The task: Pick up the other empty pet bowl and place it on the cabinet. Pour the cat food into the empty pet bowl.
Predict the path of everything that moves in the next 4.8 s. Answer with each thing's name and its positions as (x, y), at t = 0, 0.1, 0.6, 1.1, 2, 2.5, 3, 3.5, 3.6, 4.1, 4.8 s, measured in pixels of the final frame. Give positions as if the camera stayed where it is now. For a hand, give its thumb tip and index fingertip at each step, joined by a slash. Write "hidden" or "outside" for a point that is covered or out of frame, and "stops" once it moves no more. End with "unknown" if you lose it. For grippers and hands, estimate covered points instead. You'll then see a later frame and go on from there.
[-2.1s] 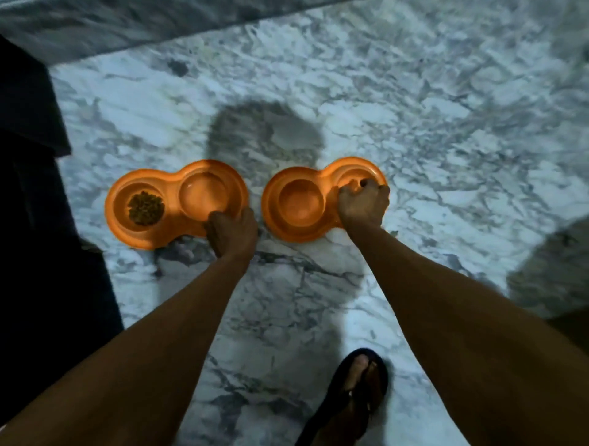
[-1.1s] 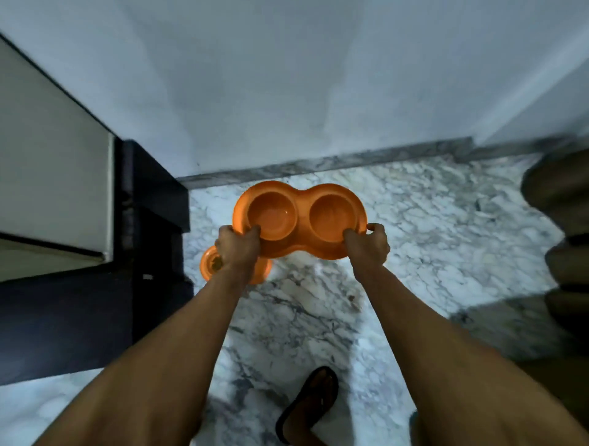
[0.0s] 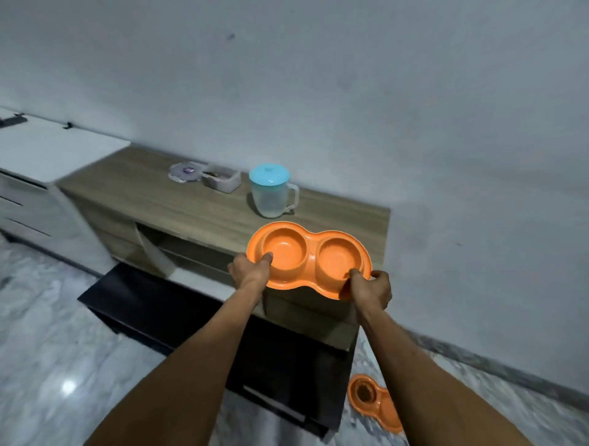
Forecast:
orange double pet bowl: (310, 260) (278, 252) (200, 213) (199, 203) (194, 201) (198, 203) (196, 202) (192, 206) (192, 207) (192, 208) (196, 203)
clear plastic food box: (222, 178) (222, 178) (222, 178) (222, 178) (222, 178) (220, 177) (196, 167) (185, 173) (183, 173) (180, 173) (205, 162)
left hand: (269, 251)/(253, 258) (239, 244)/(223, 253) (166, 210)/(159, 221) (173, 195)/(168, 209) (177, 205)/(175, 190) (175, 214)/(175, 192) stops
right hand: (353, 269)/(370, 272) (319, 258)/(337, 261) (234, 215)/(252, 219) (223, 207)/(239, 213) (224, 175)/(234, 183) (225, 173)/(231, 180) (200, 166)/(203, 167) (183, 183)/(187, 180) (180, 185)/(182, 180) (175, 187)/(178, 183) (212, 163)/(213, 166)

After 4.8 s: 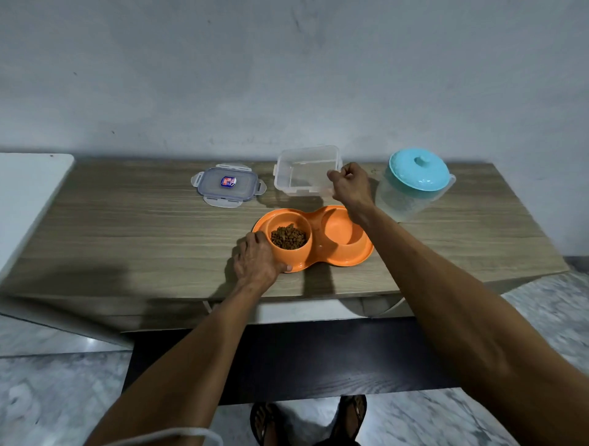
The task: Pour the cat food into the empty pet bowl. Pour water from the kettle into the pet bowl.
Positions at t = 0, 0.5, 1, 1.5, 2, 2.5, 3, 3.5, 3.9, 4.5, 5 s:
clear plastic food box: (308, 171) (294, 180) stops
water pitcher with blue lid: (413, 184) (413, 184) (413, 184) (413, 184) (412, 182) (398, 185) (392, 193) (395, 192) (398, 188) stops
left hand: (291, 267)/(261, 236) (288, 263)/(261, 232) (294, 265)/(258, 225) (358, 247)/(320, 207) (353, 248)/(322, 216) stops
right hand: (329, 173)/(340, 178) (321, 176)/(324, 177) (350, 185)/(347, 186) (441, 207)/(433, 210) (446, 164)/(436, 176) (425, 161)/(428, 170) (411, 158)/(419, 173) (407, 153)/(423, 166) stops

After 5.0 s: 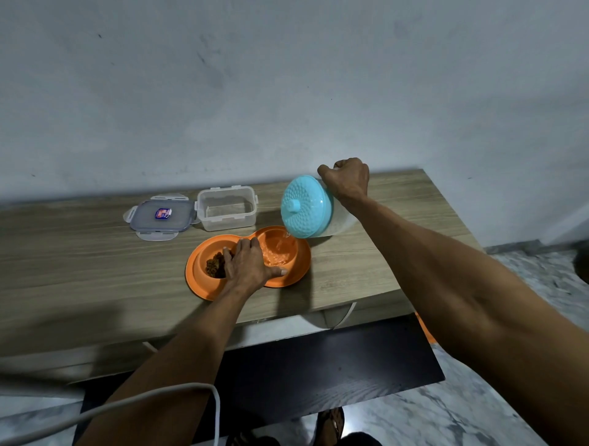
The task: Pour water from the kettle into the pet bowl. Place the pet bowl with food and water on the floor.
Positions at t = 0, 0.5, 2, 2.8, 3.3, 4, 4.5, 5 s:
orange double pet bowl: (248, 262) (249, 261) (249, 263) (262, 276) (415, 315) outside outside (512, 299)
left hand: (285, 269)/(256, 237) (286, 269)/(256, 237) (226, 247)/(196, 249) (226, 274)/(212, 285) (358, 299)/(334, 302) (587, 278)/(556, 276) (571, 268)/(544, 269) (494, 301)/(479, 306)
right hand: (324, 171)/(337, 183) (340, 174)/(348, 187) (326, 224)/(331, 237) (307, 261)/(323, 267) (446, 297)/(450, 300) outside outside (534, 301)/(536, 301)

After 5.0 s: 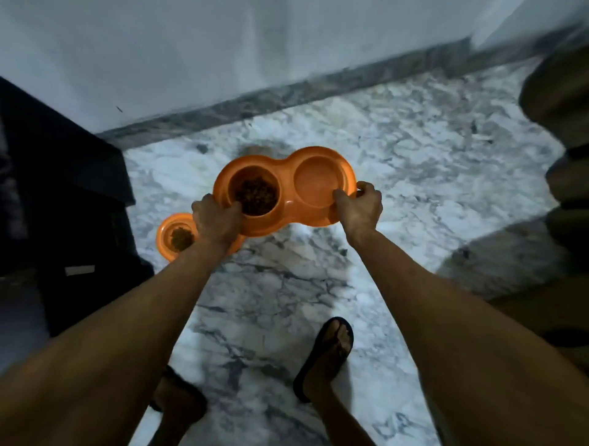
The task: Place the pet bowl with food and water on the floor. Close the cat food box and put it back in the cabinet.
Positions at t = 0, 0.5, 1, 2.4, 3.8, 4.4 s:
orange double pet bowl: (285, 190) (289, 220) stops
left hand: (240, 201)/(224, 211) (262, 229)/(254, 232) (268, 228)/(258, 230) unknown
right hand: (334, 188)/(353, 184) (320, 217)/(331, 214) (320, 218)/(331, 214) unknown

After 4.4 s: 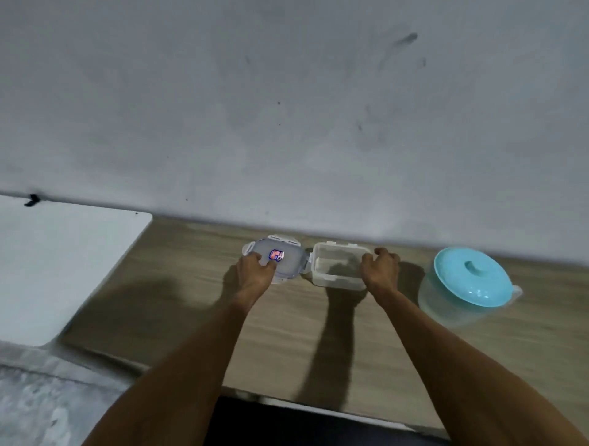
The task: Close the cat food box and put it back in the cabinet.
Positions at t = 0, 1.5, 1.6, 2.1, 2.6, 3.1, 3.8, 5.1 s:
clear plastic food box: (341, 266) (339, 265) (340, 269) (342, 272) (338, 273) (330, 272) (330, 272) (332, 280)
clip-on food box lid with sticker: (278, 257) (298, 225) (320, 232) (342, 255) (338, 256) (334, 257) (334, 257) (335, 263)
left hand: (274, 260)/(260, 259) (273, 212)/(274, 210) (294, 218)/(297, 216) (320, 236)/(321, 235) (328, 243)/(310, 231) (327, 260)/(310, 247) (324, 259)/(311, 246) (317, 264)/(314, 264)
right hand: (369, 255)/(375, 254) (370, 260)/(368, 258) (368, 261)/(364, 260) (368, 272)/(363, 269) (379, 261)/(391, 253) (331, 291)/(337, 236) (336, 288)/(337, 233) (349, 264)/(356, 273)

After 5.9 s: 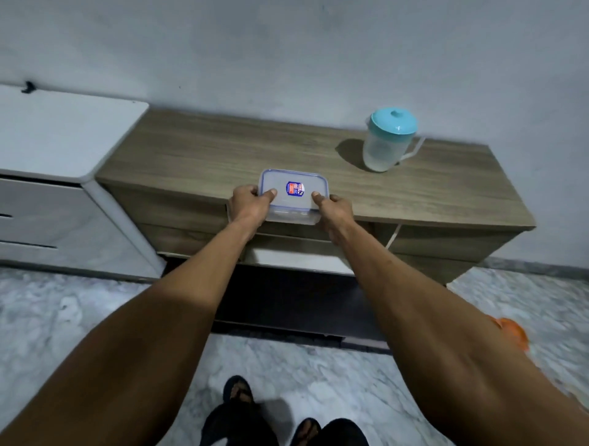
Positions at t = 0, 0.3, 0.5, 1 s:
clear plastic food box: (293, 208) (279, 242) (276, 247) (272, 224)
clip-on food box lid with sticker: (294, 189) (279, 226) (277, 234) (273, 211)
left hand: (275, 189)/(269, 195) (262, 225)/(258, 228) (262, 234)/(254, 236) (252, 219)/(247, 219)
right hand: (310, 193)/(313, 201) (295, 228)/(298, 235) (291, 236)/(295, 242) (284, 216)/(290, 218)

